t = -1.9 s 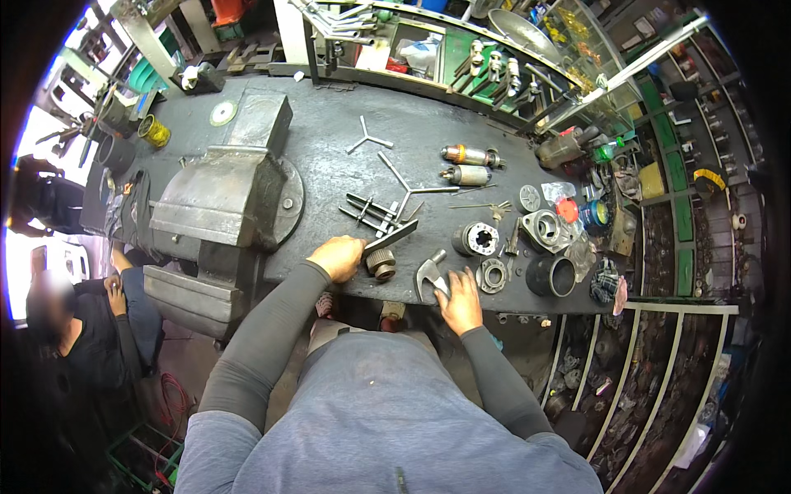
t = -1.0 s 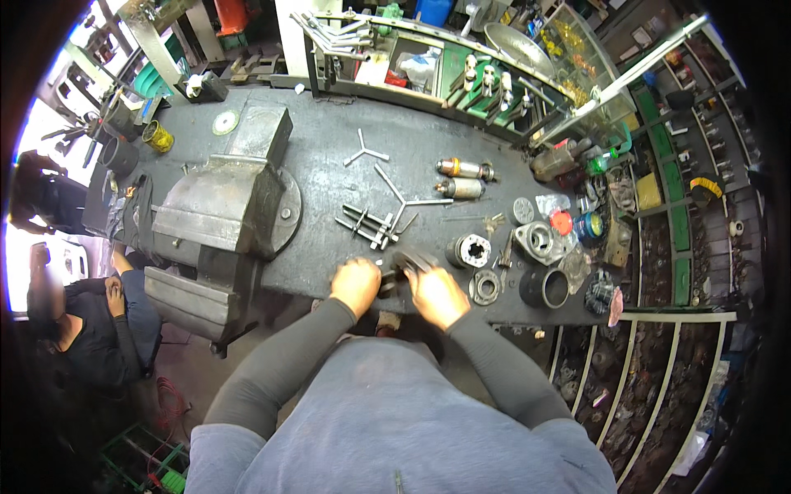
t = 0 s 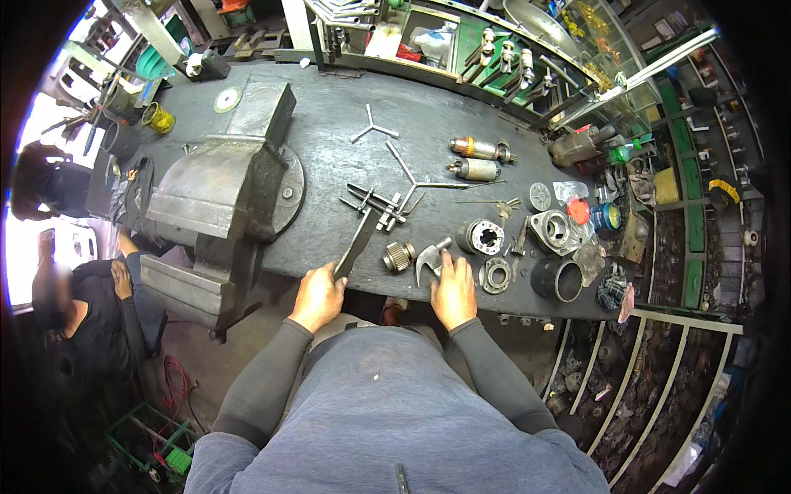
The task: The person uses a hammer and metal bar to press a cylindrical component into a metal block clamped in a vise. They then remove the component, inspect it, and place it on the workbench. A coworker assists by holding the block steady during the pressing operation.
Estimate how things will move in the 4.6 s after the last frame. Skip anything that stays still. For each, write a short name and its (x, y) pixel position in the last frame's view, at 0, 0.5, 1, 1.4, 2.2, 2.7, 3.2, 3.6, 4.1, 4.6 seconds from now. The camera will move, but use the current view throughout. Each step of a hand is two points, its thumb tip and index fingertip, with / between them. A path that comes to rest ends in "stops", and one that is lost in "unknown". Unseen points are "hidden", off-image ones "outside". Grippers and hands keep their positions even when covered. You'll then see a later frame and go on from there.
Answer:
claw hammer with blue handle: (439, 268) (456, 297) stops
flat notched steel bar: (356, 245) (354, 248) (356, 251) (354, 246) (340, 263) (352, 257) (389, 283) (391, 281) (382, 238) (373, 235)
cylindrical metal gear assembly: (398, 257) (385, 269) (391, 280) (403, 287) (401, 299) (391, 312) (390, 321) (388, 314) (373, 272) (383, 268)
left hand: (344, 279)/(337, 269) (341, 282)/(336, 270) (343, 281)/(339, 272) (337, 276)/(333, 267) (340, 296)/(335, 277) (341, 301)/(337, 279) (353, 309)/(358, 291) (349, 292)/(355, 281) (345, 255)/(348, 246) (340, 253)/(343, 243)
right hand: (434, 282)/(443, 251) (381, 283)/(403, 265) (383, 291)/(404, 256) (390, 296)/(402, 266) (408, 273)/(382, 286) (389, 304)/(380, 291) (380, 308)/(375, 294) (373, 298)/(369, 290) (357, 269)/(393, 255) (367, 275)/(393, 251)

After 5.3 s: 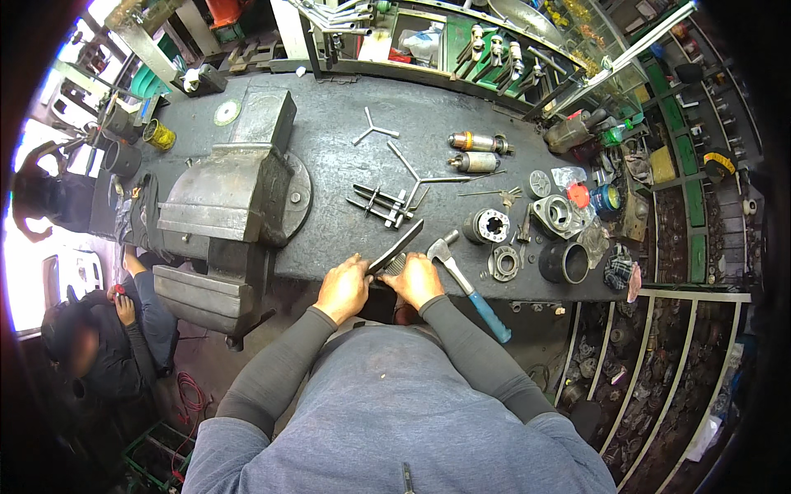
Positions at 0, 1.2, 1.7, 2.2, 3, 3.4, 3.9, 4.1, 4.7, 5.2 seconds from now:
claw hammer with blue handle: (467, 288) (472, 265) (444, 246) (464, 241) (471, 321) (486, 363) (403, 368) (369, 356) (376, 366) (429, 338)
flat notched steel bar: (392, 251) (404, 233) (415, 259) (418, 266) (375, 229) (350, 349) (342, 410) (361, 409) (367, 404) (337, 402)
cylindrical metal gear assembly: (393, 266) (410, 273) (410, 273) (410, 273) (410, 273) (410, 273) (410, 273) (410, 273) (351, 358) (400, 345)
left hand: (367, 277)/(367, 264) (375, 271)/(375, 262) (395, 271)/(392, 273) (387, 275)/(383, 273) (358, 261)/(355, 243) (357, 378)/(347, 363) (359, 421)/(356, 418) (377, 417)/(373, 413) (381, 411)/(376, 408) (358, 413)/(349, 407)
right hand: (381, 277)/(407, 262) (458, 277)/(469, 280) (442, 260)/(458, 253) (450, 267)/(467, 263) (458, 324)/(469, 317) (488, 371)/(489, 358) (403, 376)/(408, 367) (370, 371)/(378, 357) (352, 361)/(364, 356) (408, 357)/(401, 307)

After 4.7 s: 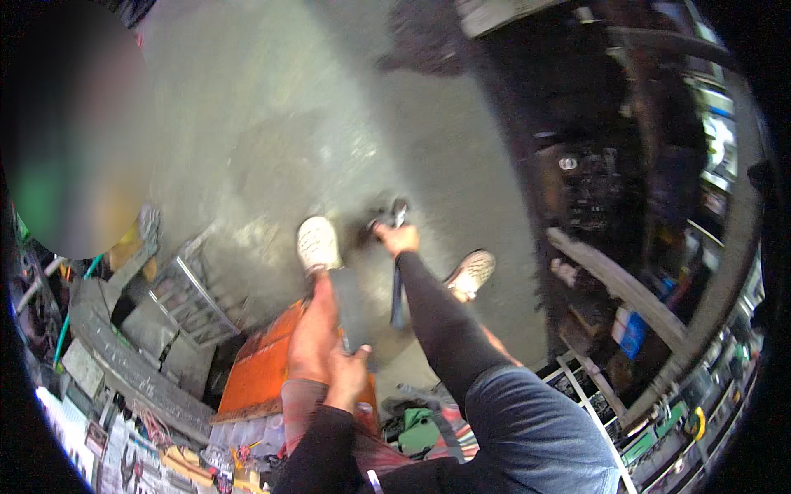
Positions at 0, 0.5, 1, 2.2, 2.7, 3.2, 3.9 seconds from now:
claw hammer with blue handle: (398, 266) (707, 366) (697, 293) (695, 325) (697, 304) (695, 295) (754, 329)
flat notched steel bar: (350, 315) (375, 310) (716, 243) (720, 227) (727, 263) (721, 264) (710, 267)
cylindrical metal gear assembly: (379, 224) (713, 359) (706, 266) (708, 294) (710, 280) stops
left hand: (368, 346)/(359, 332) (394, 367)/(388, 343) (718, 308)/(726, 267) (732, 242)/(730, 228) (740, 264)/(738, 254) (735, 265)/(732, 257) (723, 260)/(718, 252)
right hand: (373, 227)/(389, 236) (695, 381)/(730, 315) (698, 283)/(700, 277) (700, 308)/(697, 304) (704, 288)/(698, 288) (700, 285)/(694, 283) (757, 333)/(753, 327)

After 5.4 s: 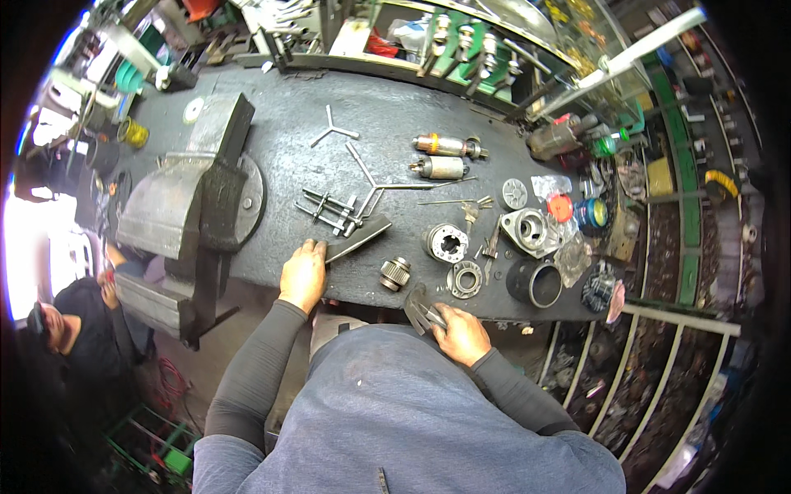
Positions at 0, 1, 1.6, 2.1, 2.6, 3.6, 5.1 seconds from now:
claw hammer with blue handle: (434, 319) (418, 309) (390, 281) (384, 301) stops
cylindrical metal gear assembly: (395, 273) (335, 271) (313, 300) (335, 295) (346, 291) (360, 295) (375, 299)
left hand: (321, 264)/(321, 247) (356, 293)/(340, 242) (343, 318)/(316, 274) (352, 313)/(330, 260) (353, 318)/(336, 259) (368, 323)/(345, 267) (378, 339)/(375, 263)
right hand: (432, 325)/(436, 305) (414, 315)/(418, 292) (402, 290)/(397, 271) (373, 310)/(372, 276) (358, 315)/(355, 295) (375, 321)/(375, 284) (377, 314)/(384, 275)

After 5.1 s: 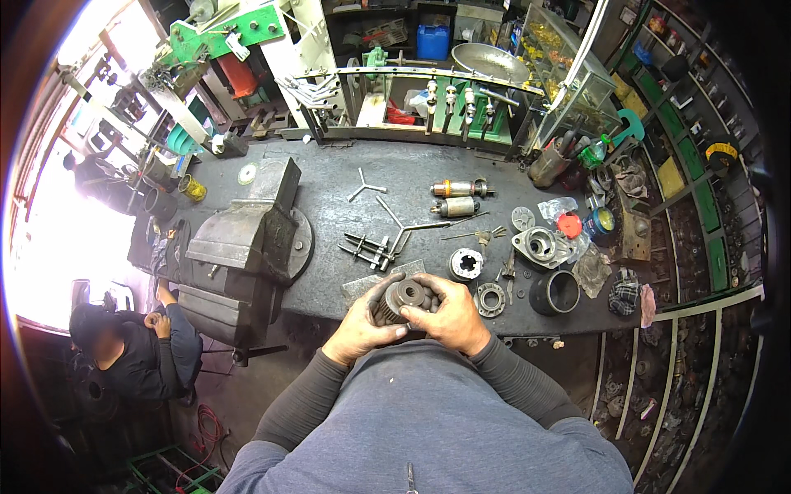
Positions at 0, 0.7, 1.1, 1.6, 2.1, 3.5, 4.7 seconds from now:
flat notched steel bar: (383, 279) (383, 279) (383, 279) (367, 298) (375, 247) (223, 293) (219, 279)
cylindrical metal gear assembly: (403, 301) (386, 298) (346, 322) (314, 357) (306, 403) (211, 420) (217, 277)
left hand: (406, 331)/(402, 277) (395, 314)/(391, 285) (363, 333)/(348, 308) (330, 362)/(314, 343) (319, 403)/(303, 390) (218, 426)/(212, 408) (227, 304)/(211, 242)
right hand: (404, 310)/(409, 281) (417, 288)/(420, 275) (405, 310)/(400, 288) (395, 282)/(388, 273) (398, 232)/(401, 224) (270, 296)/(285, 271) (259, 283)/(283, 253)

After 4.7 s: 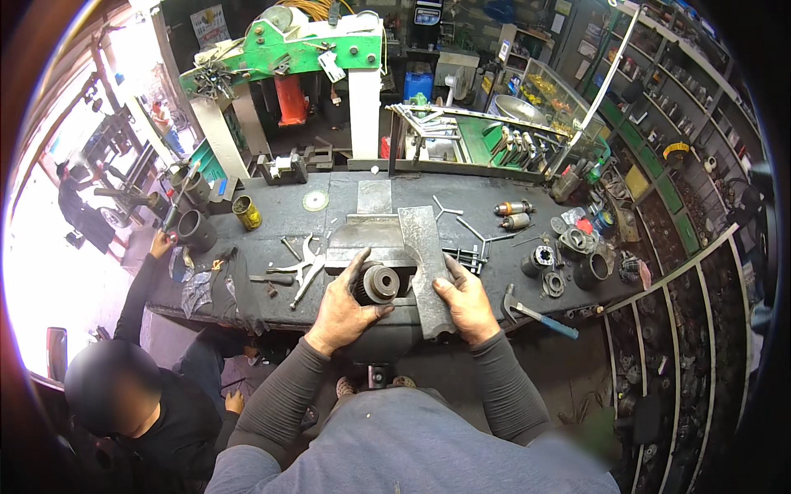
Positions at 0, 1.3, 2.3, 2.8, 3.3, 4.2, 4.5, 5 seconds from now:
flat notched steel bar: (426, 270) (418, 297) (415, 300) (419, 300) (418, 299) (424, 295) (435, 289) (433, 284)
cylindrical metal gear assembly: (377, 284) (406, 294) (401, 295) (411, 294) (412, 294) (418, 289) (423, 277) (416, 274)
left hand: (393, 310)/(365, 247) (397, 320)/(367, 257) (322, 397)/(318, 395) (316, 411)/(313, 412) (315, 400)/(312, 403) (336, 404)/(333, 404) (355, 439)/(353, 442) (389, 466)/(387, 468)
right hand: (431, 281)/(437, 256) (416, 286)/(409, 287) (420, 286)/(420, 298) (428, 285)/(421, 290) (428, 283)/(429, 295) (433, 273)/(429, 284) (439, 263)/(432, 272) (432, 259)/(426, 267)

